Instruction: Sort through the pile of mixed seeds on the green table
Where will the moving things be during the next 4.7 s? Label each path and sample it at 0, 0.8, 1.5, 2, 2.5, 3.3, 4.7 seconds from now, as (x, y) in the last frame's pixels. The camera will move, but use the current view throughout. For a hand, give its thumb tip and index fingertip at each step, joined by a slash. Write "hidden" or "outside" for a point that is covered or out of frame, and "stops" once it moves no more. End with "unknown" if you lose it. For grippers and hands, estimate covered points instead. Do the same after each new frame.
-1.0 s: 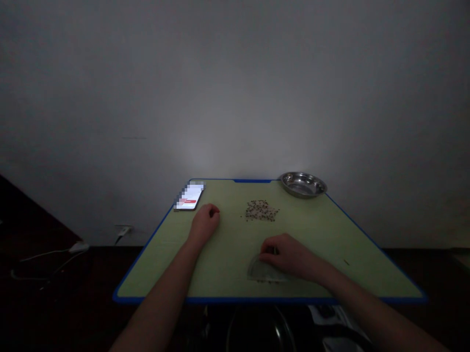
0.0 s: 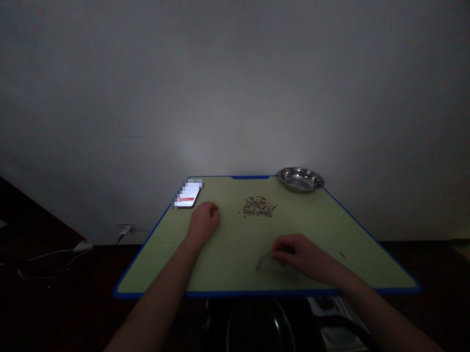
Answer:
clear plastic protractor: (276, 265) (299, 259) (300, 262) (297, 253) (296, 250) (290, 209) (292, 238)
left hand: (215, 213)/(217, 212) (221, 221)/(221, 213) stops
right hand: (272, 255)/(274, 261) (298, 248)/(298, 254) (299, 249)/(298, 255) (300, 243)/(302, 253) (301, 240)/(301, 248) (294, 204)/(292, 204) (294, 231)/(290, 231)

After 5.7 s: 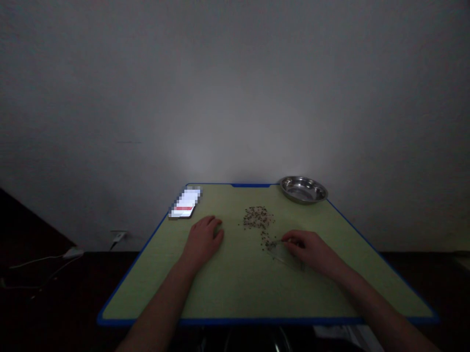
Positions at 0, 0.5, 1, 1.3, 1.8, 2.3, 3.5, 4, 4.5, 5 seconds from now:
clear plastic protractor: (285, 253) (283, 252) (282, 251) (282, 253) (281, 254) (284, 253) (279, 235) (273, 234) (268, 236) (266, 280)
right hand: (287, 244)/(281, 243) (286, 243)/(280, 243) (283, 242)/(278, 242) (284, 243)/(279, 243) (282, 247)/(276, 246) (286, 243)/(282, 242) (282, 229)/(278, 230) (272, 226)/(269, 228) (268, 228)/(265, 230) (263, 269)/(257, 270)

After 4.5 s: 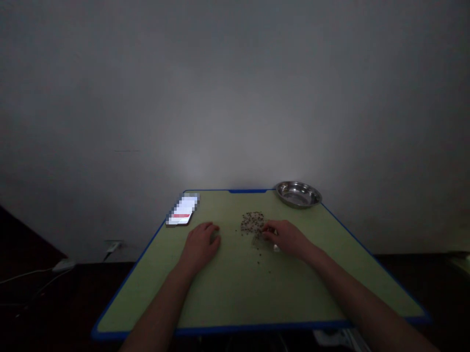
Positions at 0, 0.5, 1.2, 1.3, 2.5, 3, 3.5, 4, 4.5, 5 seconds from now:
clear plastic protractor: (266, 242) (264, 287) (273, 305) (276, 292) (261, 227) (258, 205) (256, 225) (261, 240) (277, 236) (270, 252)
pile of mixed seeds: (253, 223) (253, 223) (253, 223) (253, 223) (253, 223) (253, 223) (254, 224) (255, 228) (259, 233) (258, 233)
right hand: (266, 234)/(263, 235) (261, 275)/(256, 276) (269, 288)/(264, 291) (273, 278)/(269, 280) (258, 222)/(258, 222) (258, 202)/(260, 204) (262, 229)/(259, 228) (272, 246)/(269, 248) (281, 235)/(276, 234) (279, 256)/(271, 257)

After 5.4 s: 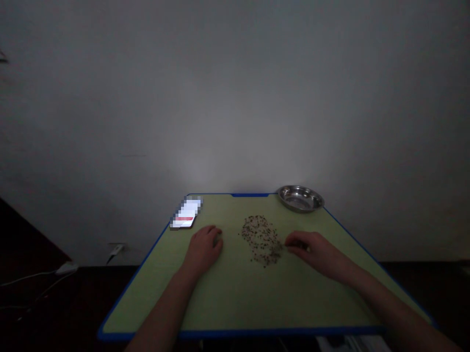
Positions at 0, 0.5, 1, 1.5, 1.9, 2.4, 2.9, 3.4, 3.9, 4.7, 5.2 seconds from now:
clear plastic protractor: (283, 252) (273, 254) (262, 232) (271, 241) (271, 260) (281, 264) (270, 259) (270, 256) (264, 250) (256, 234) (247, 234)
pile of mixed seeds: (261, 239) (260, 238) (256, 229) (255, 229) stops
right hand: (290, 248)/(286, 250) (277, 249)/(273, 250) (264, 228)/(261, 229) (274, 238)/(270, 239) (274, 253)/(271, 254) (282, 257)/(279, 260) (271, 252)/(269, 255) (270, 249)/(268, 250) (265, 244)/(263, 245) (260, 229)/(260, 230) (248, 232)/(250, 232)

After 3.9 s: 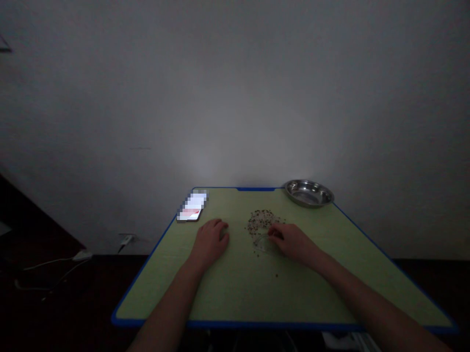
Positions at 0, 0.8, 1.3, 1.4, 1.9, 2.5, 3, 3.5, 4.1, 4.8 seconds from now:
clear plastic protractor: (270, 243) (262, 227) (253, 228) (254, 227) (259, 227) (257, 226) (248, 223) (250, 226) (240, 232) (235, 227)
left hand: (226, 233)/(227, 227) (226, 234)/(227, 227) (225, 234)/(228, 227) (226, 234)/(227, 227) (226, 234)/(227, 227) (226, 235)/(228, 227) (225, 234)/(228, 227) (225, 234)/(227, 226) (217, 228)/(220, 220) (218, 228)/(221, 222)
right hand: (271, 238)/(269, 239) (266, 223)/(266, 224) (254, 225)/(256, 226) (254, 224)/(257, 225) (262, 223)/(264, 225) (259, 221)/(261, 223) (249, 217)/(252, 216) (252, 222)/(254, 221) (240, 226)/(239, 226) (236, 218)/(236, 219)

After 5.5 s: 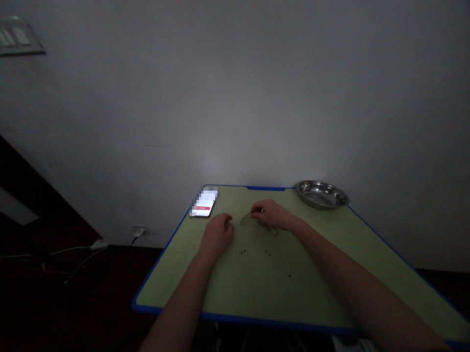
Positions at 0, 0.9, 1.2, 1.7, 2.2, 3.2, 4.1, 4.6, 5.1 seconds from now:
clear plastic protractor: (253, 222) (254, 225) (254, 225) (252, 228) (249, 235) (257, 257) (298, 258) (281, 272) (297, 268)
right hand: (251, 216)/(251, 217) (253, 217)/(252, 219) (254, 218)/(253, 219) (250, 222)/(250, 223) (244, 228)/(243, 228) (257, 248)/(253, 247) (299, 248)/(301, 252) (279, 263)/(277, 263) (296, 259)/(296, 261)

